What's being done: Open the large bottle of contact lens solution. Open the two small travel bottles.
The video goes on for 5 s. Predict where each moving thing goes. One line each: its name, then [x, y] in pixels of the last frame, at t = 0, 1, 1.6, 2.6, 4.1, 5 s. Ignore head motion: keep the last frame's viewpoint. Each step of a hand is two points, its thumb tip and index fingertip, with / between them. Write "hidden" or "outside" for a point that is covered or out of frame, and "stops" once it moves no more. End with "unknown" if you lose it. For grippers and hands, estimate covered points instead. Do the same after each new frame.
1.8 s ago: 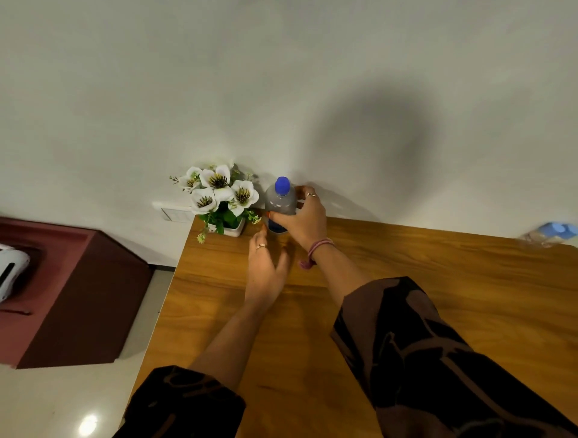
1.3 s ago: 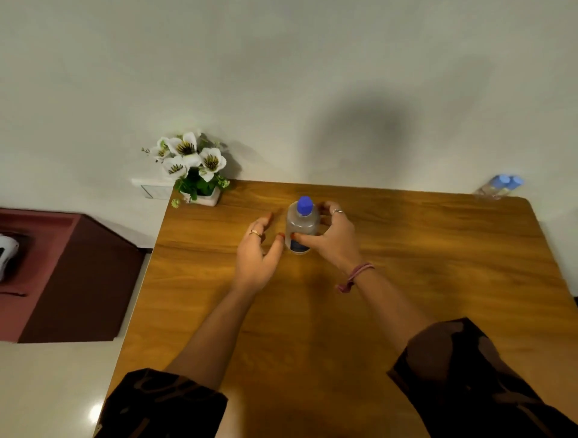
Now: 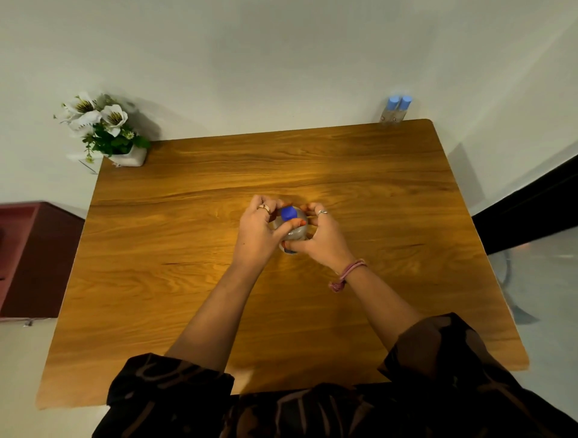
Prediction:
dark blue bottle cap: [289, 213] [290, 214] [258, 231] [265, 250] stops
small clear travel bottle: [399, 116] [399, 116] [399, 116] [399, 116] [405, 113] [240, 143]
small light blue cap: [406, 102] [406, 102] [406, 102] [406, 102] [412, 101] [247, 113]
left hand: [300, 221]/[287, 204] [289, 222]/[294, 202] [264, 239]/[257, 224] [254, 237]/[248, 213] [330, 128]/[341, 120] [264, 156]/[260, 142]
right hand: [281, 244]/[300, 210] [280, 244]/[300, 210] [282, 245]/[301, 209] [334, 212]/[333, 191] [406, 104]/[413, 97] [245, 121]/[239, 99]

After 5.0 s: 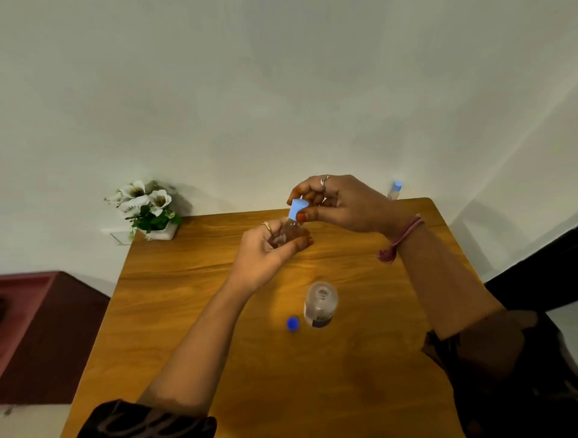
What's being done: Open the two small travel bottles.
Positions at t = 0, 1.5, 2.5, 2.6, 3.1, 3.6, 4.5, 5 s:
small clear travel bottle: [287, 231] [249, 328] [283, 353] stops
small light blue cap: [298, 210] [281, 303] [306, 353] stops
small clear travel bottle: [393, 195] [393, 195] [393, 195] [393, 195] [393, 195] [393, 195] [334, 198] [295, 215]
small light blue cap: [396, 186] [396, 186] [396, 186] [396, 186] [396, 186] [396, 186] [350, 172] [305, 192]
left hand: [308, 243]/[303, 229] [271, 335]/[260, 308] [290, 362]/[282, 335] [290, 364]/[278, 333] [254, 304]/[253, 284] [317, 210]/[320, 202] [352, 198]/[336, 179] [315, 217]/[305, 200]
right hand: [297, 216]/[290, 198] [277, 315]/[267, 285] [305, 361]/[310, 341] [305, 363]/[311, 340] [368, 305]/[363, 297] [404, 187]/[411, 183] [342, 174]/[346, 167] [303, 207]/[286, 167]

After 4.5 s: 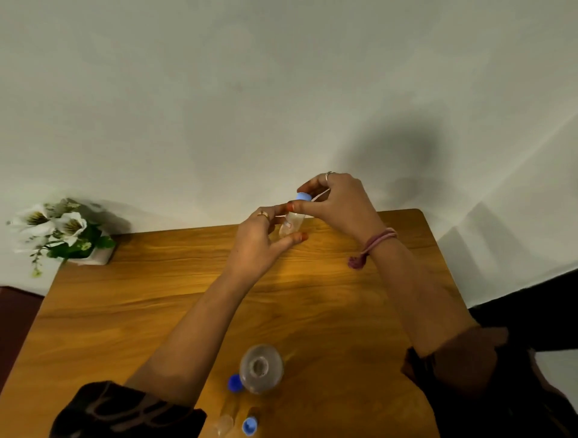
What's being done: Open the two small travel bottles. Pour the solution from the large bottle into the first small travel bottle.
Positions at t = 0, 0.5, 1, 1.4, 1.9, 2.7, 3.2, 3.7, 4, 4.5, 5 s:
large clear solution bottle: [261, 368] [261, 368] [261, 368] [261, 368] [261, 368] [261, 368] [261, 368] [261, 368] [261, 368] [261, 371] [239, 349]
small clear travel bottle: [223, 424] [223, 424] [223, 424] [223, 424] [223, 424] [223, 424] [223, 424] [223, 424] [223, 424] [220, 421] [139, 386]
small clear travel bottle: [292, 222] [215, 269] [173, 317] [193, 340] [222, 363] [285, 428] [289, 422] outside stops
small light blue cap: [303, 198] [200, 260] [120, 349] [145, 391] [202, 423] [319, 424] [312, 423] [309, 433] stops
left hand: [305, 233]/[288, 204] [218, 296]/[208, 266] [167, 372]/[158, 328] [197, 392]/[185, 352] [241, 415]/[227, 370] outside/[279, 411] [294, 435]/[280, 401] outside outside/[191, 409] [225, 436]/[216, 402] [157, 413]/[142, 365]
right hand: [290, 202]/[299, 190] [179, 300]/[158, 230] [109, 352]/[119, 298] [108, 386]/[150, 311] [203, 411]/[200, 361] [316, 429]/[323, 403] [310, 433]/[321, 398] [331, 415]/[323, 382] [262, 405]/[284, 332] [239, 411]/[273, 344] [206, 372]/[250, 308]

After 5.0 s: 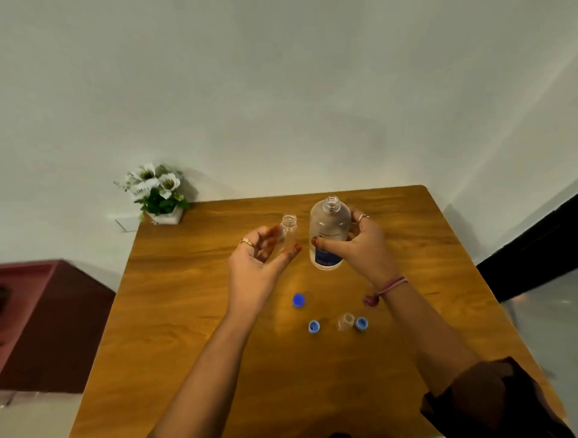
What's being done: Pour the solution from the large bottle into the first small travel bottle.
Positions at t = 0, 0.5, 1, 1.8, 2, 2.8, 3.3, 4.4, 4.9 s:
large clear solution bottle: [330, 234] [337, 142] [337, 106] [331, 86] [328, 83] [326, 70] stops
small clear travel bottle: [286, 235] [280, 144] [278, 128] [274, 129] stops
left hand: [299, 249]/[283, 228] [293, 165]/[271, 133] [291, 152]/[267, 117] [286, 150]/[263, 119] stops
right hand: [315, 241]/[334, 210] [315, 166]/[327, 93] [319, 143]/[319, 60] [327, 122]/[312, 38] [326, 117]/[307, 33] [332, 106]/[305, 20] stops

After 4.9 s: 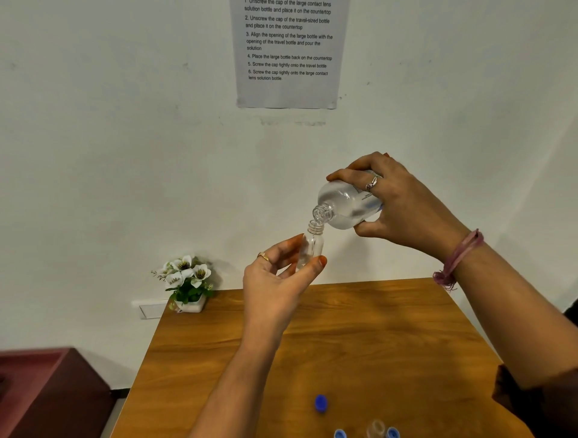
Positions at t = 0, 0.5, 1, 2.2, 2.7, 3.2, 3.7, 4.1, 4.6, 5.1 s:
large clear solution bottle: [349, 204] [350, 204] [350, 205] [347, 206] [347, 206] [348, 207] [346, 217] [344, 250] [346, 321] [349, 351]
small clear travel bottle: [312, 244] [312, 245] [312, 247] [311, 248] [311, 248] [312, 247] [311, 251] [310, 276] [310, 351] [308, 409]
left hand: [323, 258]/[305, 235] [324, 261]/[304, 237] [323, 262]/[305, 237] [323, 263]/[305, 237] [323, 263]/[303, 239] [324, 263]/[304, 239] [325, 266]/[306, 241] [323, 291]/[305, 266] [321, 363]/[308, 341] [317, 424]/[308, 399]
right hand: [353, 225]/[335, 176] [356, 224]/[336, 177] [357, 226]/[337, 179] [353, 227]/[333, 180] [353, 226]/[333, 179] [353, 227]/[334, 179] [342, 243]/[328, 191] [335, 274]/[335, 224] [338, 339]/[343, 297] [340, 370]/[349, 329]

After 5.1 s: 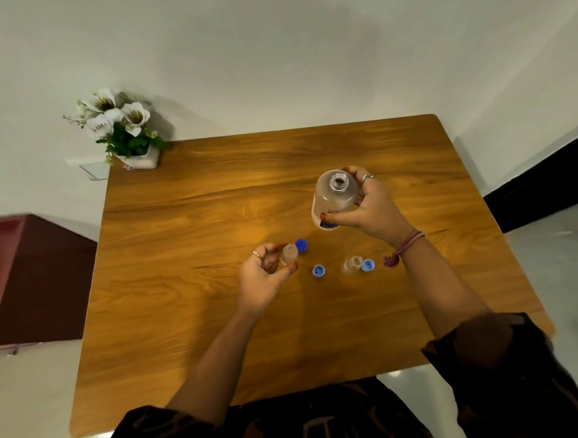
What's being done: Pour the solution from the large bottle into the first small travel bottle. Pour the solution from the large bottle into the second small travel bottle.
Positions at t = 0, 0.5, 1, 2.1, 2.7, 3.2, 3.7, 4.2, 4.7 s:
large clear solution bottle: [334, 199] [339, 204] [345, 204] [401, 202] [431, 157] outside outside outside outside
small clear travel bottle: [288, 256] [295, 272] [296, 273] [297, 272] hidden hidden hidden hidden hidden
small clear travel bottle: [352, 265] [352, 265] [352, 265] [355, 267] [391, 190] outside outside outside outside
left hand: [297, 267]/[287, 247] [301, 282]/[291, 262] [302, 284]/[292, 260] [358, 277]/[344, 250] [403, 204]/[386, 179] [439, 1]/outside outside outside outside
right hand: [323, 219]/[335, 175] [328, 224]/[343, 183] [335, 224]/[348, 184] [393, 224]/[402, 179] [419, 178]/[428, 117] [448, 0]/outside outside outside outside

